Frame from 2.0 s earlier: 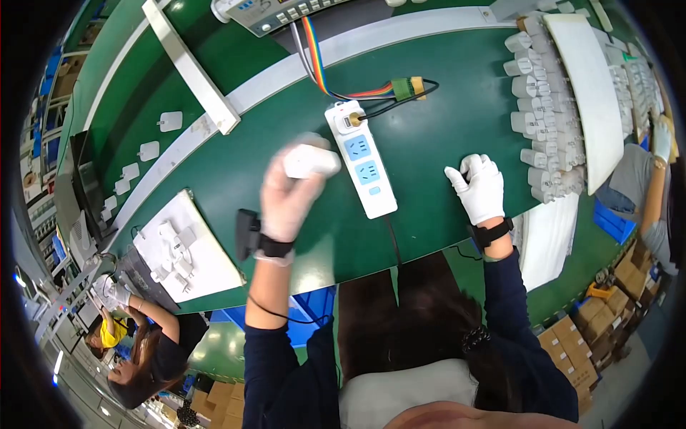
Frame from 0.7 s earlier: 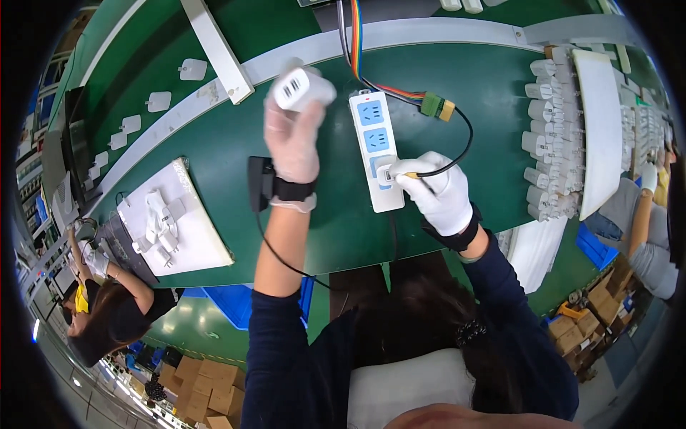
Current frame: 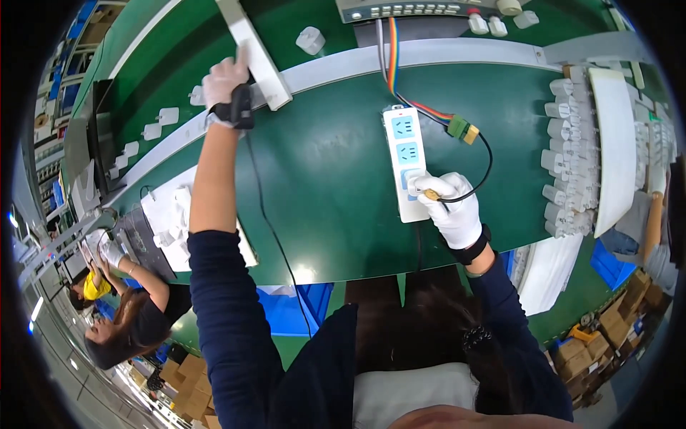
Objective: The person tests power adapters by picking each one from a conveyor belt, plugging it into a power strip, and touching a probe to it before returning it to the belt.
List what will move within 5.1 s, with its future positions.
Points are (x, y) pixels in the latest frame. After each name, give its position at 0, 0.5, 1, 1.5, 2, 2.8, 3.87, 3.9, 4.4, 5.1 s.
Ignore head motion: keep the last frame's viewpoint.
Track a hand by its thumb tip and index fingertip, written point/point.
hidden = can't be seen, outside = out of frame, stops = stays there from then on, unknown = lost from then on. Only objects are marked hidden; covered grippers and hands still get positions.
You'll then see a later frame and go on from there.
white USB power adapter: (416, 183) (416, 183) (416, 183) (418, 185) (298, 47) (344, 33) (344, 33) (344, 33) (344, 33) hidden
white USB power adapter: (337, 91) (396, 114) (405, 125) (405, 125) (405, 125) (405, 125) (408, 124) (408, 124) (298, 40) (334, 32)
white USB power adapter: (198, 95) (198, 95) (198, 95) (198, 95) (198, 95) (403, 173) (418, 184) stops
white USB power adapter: (168, 116) (168, 116) (168, 116) (168, 116) (168, 116) (168, 116) (168, 116) (168, 116) (168, 116) (267, 77)
yellow-tipped test probe with black cable: (432, 195) (423, 195) (426, 193) (451, 157) (419, 128) (414, 126) (447, 161) (447, 169) (439, 195) (440, 196)
left hand: (235, 70)/(234, 47) (397, 129)/(391, 96) (389, 163)/(391, 132) (407, 194)/(418, 166) (287, 44)/(285, 22) (399, 187)/(398, 152) (403, 142)/(403, 104) (401, 140)/(400, 102) (287, 41)/(287, 22) (272, 89)/(263, 55)
right hand: (421, 194)/(419, 185) (419, 194)/(414, 185) (422, 196)/(419, 186) (435, 161)/(431, 147) (409, 133)/(406, 121) (410, 133)/(409, 121) (430, 168)/(426, 157) (431, 178)/(427, 168) (427, 196)/(425, 188) (433, 195)/(430, 186)

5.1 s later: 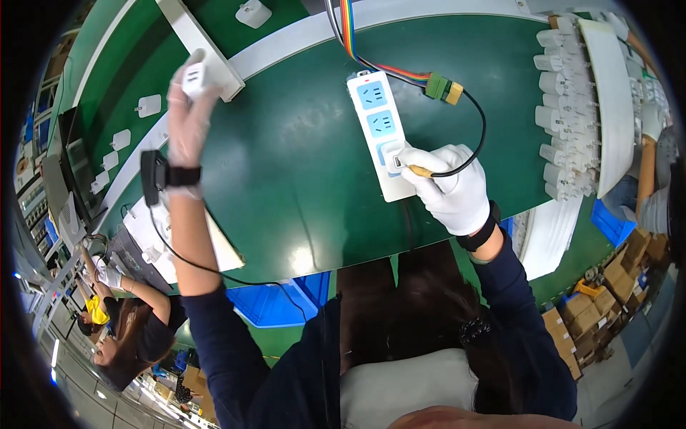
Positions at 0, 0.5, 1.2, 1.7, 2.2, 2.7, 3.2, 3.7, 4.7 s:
white USB power adapter: (394, 159) (394, 159) (394, 159) (386, 146) (386, 149) (270, 45) (260, 14) (260, 14) hidden
white USB power adapter: (194, 79) (379, 95) (370, 97) stops
white USB power adapter: (149, 105) (149, 105) (149, 105) (149, 105) (149, 105) (149, 105) (179, 77) (326, 141) (393, 160)
yellow-tipped test probe with black cable: (420, 171) (408, 167) (394, 156) (389, 145) (411, 142) (383, 97) (387, 104) (373, 94) (405, 118)
left hand: (214, 86)/(199, 53) (381, 102)/(387, 67) (378, 171)/(385, 145) (387, 154)/(385, 121) (384, 159)/(388, 132) (279, 48)/(260, 23) (206, 64)/(197, 60) (343, 141)/(332, 112) (371, 118)/(371, 81)
right hand: (412, 170)/(407, 161) (402, 170)/(396, 160) (389, 164)/(386, 155) (379, 157)/(380, 143) (389, 148)/(384, 136) (376, 104)/(377, 97) (381, 110)/(377, 104) (364, 100)/(365, 90) (387, 126)/(378, 113)

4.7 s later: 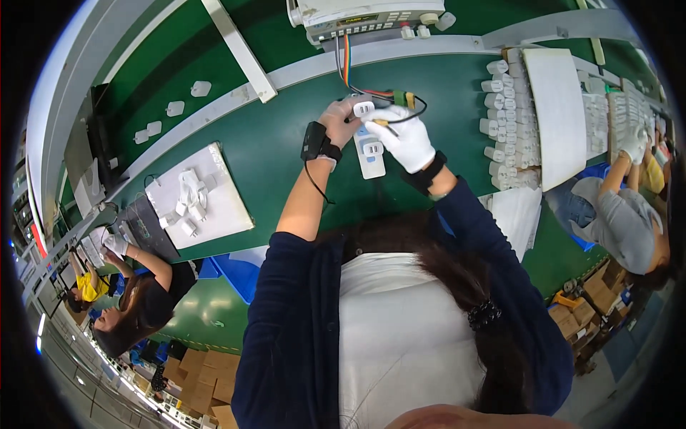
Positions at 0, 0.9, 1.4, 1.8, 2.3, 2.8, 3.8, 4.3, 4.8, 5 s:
white USB power adapter: (363, 109) (307, 40) (307, 40) (307, 40) (307, 40) hidden hidden hidden hidden hidden
white USB power adapter: (372, 149) (372, 149) (372, 149) (372, 149) (372, 149) (372, 149) (300, 39) stops
white USB power adapter: (200, 89) (200, 89) (257, 76) (358, 99) (362, 108) stops
white USB power adapter: (175, 108) (175, 108) (175, 108) (175, 108) (175, 108) (175, 108) (214, 78) (324, 127) (377, 146) (373, 149)
yellow-tipped test probe with black cable: (381, 122) (384, 158) (380, 154) (375, 151) (378, 150) (389, 128) (372, 116) (369, 107) stops
left hand: (363, 124)/(366, 99) (263, 52)/(260, 40) (270, 83)/(263, 75) (365, 107)/(361, 89) (363, 138)/(366, 114) (375, 158)/(377, 137) (223, 83)/(223, 72) (334, 136)/(325, 114) (371, 151)/(378, 132) (368, 151)/(368, 127)
right hand: (370, 126)/(366, 118) (379, 161)/(378, 154) (375, 158)/(372, 150) (372, 154)/(374, 149) (373, 151)/(374, 147) (380, 132)/(376, 128) (368, 122)/(368, 116) (373, 118)/(372, 105) (393, 136)/(392, 122) (381, 125)/(381, 110)

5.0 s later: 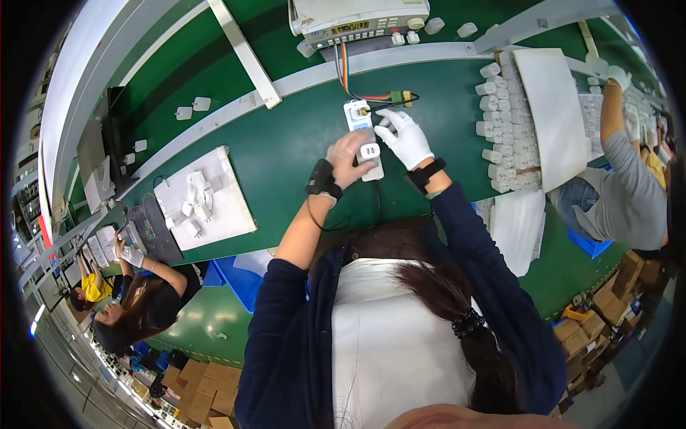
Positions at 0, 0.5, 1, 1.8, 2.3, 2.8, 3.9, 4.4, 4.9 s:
white USB power adapter: (359, 112) (360, 113) (361, 115) (296, 55) (296, 55) (296, 55) hidden hidden hidden
white USB power adapter: (370, 151) (370, 151) (370, 151) (370, 151) (370, 151) (370, 151) (363, 141) (285, 59) (303, 54)
white USB power adapter: (202, 104) (202, 104) (202, 104) (202, 104) (245, 81) (360, 107) stops
white USB power adapter: (183, 113) (183, 113) (183, 113) (183, 113) (183, 113) (183, 113) (183, 113) (183, 113) (232, 87)
yellow-tipped test probe with black cable: (363, 110) (372, 112) (379, 152) (380, 160) (379, 157) (372, 153) (376, 113) (366, 117) (366, 120)
left hand: (367, 156)/(367, 132) (363, 124)/(364, 105) (362, 125)/(362, 103) (277, 62)/(279, 51) (254, 89)/(246, 82) (364, 118)/(359, 101) (368, 154)/(370, 132) (283, 62)/(284, 52) (237, 97)/(230, 98)
right hand: (378, 130)/(378, 117) (361, 116)/(360, 111) (374, 155)/(371, 153) (374, 162)/(374, 159) (374, 160)/(372, 156) (369, 156)/(366, 151) (369, 118)/(366, 115) (361, 121)/(363, 120) (364, 127)/(363, 122)

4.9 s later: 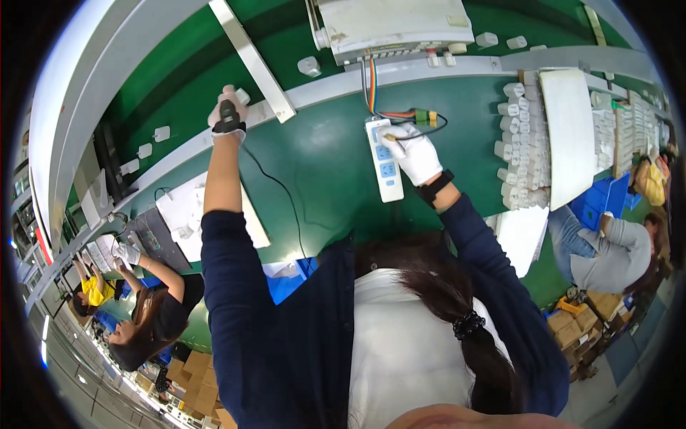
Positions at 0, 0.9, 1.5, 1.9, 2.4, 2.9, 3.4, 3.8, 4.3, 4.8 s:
white USB power adapter: (382, 133) (382, 133) (382, 133) (382, 133) (370, 121) (313, 67) (325, 65) (325, 65) (325, 65) hidden
white USB power adapter: (241, 97) (404, 182) (396, 171) (392, 172) stops
white USB power adapter: (162, 134) (162, 134) (162, 134) (162, 134) (162, 134) (162, 134) (228, 115) (272, 107) (383, 130) (383, 132)
yellow-tipped test probe with black cable: (389, 137) (386, 128) (386, 128) (389, 128) (410, 172) (400, 176) (405, 179) (401, 176) stops
left hand: (243, 99)/(235, 99) (392, 173)/(397, 158) (390, 170)/(393, 155) (379, 159)/(372, 137) (380, 129)/(374, 105) (308, 69)/(312, 60) (199, 120)/(193, 116) (287, 108)/(274, 94) (378, 133)/(376, 113) (386, 174)/(394, 157)
right hand: (386, 143)/(385, 137) (408, 161)/(407, 149) (414, 160)/(409, 152) (386, 131)/(384, 122) (401, 172)/(396, 166) (395, 178)/(393, 174) (399, 182)/(395, 177) (395, 177)/(391, 172) stops

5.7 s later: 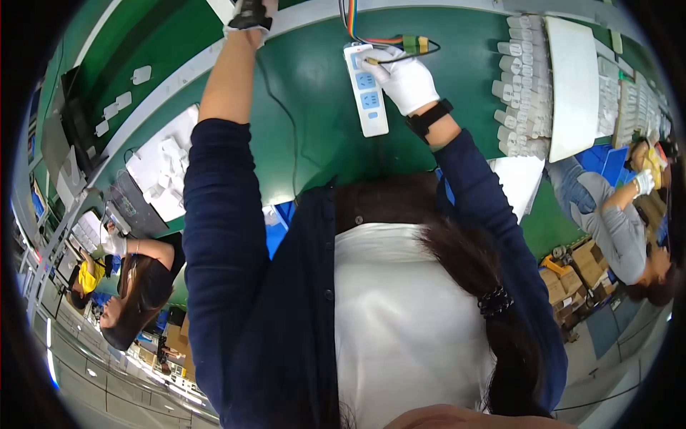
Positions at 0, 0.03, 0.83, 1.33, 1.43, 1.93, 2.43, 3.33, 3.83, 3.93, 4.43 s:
white USB power adapter: (363, 59) (363, 59) (363, 59) (363, 59) (363, 59) (363, 59) (363, 60) outside outside stops
white USB power adapter: (141, 74) (141, 74) (157, 71) (350, 94) (372, 97) (376, 103) stops
white USB power adapter: (123, 100) (123, 100) (123, 100) (123, 100) (123, 100) (123, 100) (123, 100) (123, 100) (153, 88) (163, 71) (357, 52)
yellow-tipped test probe with black cable: (371, 61) (370, 61) (385, 70) (370, 60) (370, 60) (370, 60) (382, 66) (390, 116) (394, 118) (397, 119) (376, 105)
left hand: outside outside (178, 64)/(168, 57) (355, 99)/(349, 77) (373, 103)/(370, 82) (368, 107)/(371, 84) (371, 73)/(366, 46) outside (166, 78)/(158, 79) (186, 64)/(174, 64) (361, 59)/(354, 37)
right hand: (368, 66)/(368, 59) (367, 66)/(367, 60) (381, 76)/(378, 67) (403, 100)/(409, 83) (411, 105)/(415, 90) (399, 98)/(400, 83) (372, 76)/(367, 68) (385, 117)/(383, 114) (384, 117)/(381, 114) (387, 122)/(386, 118) (375, 109)/(372, 103)

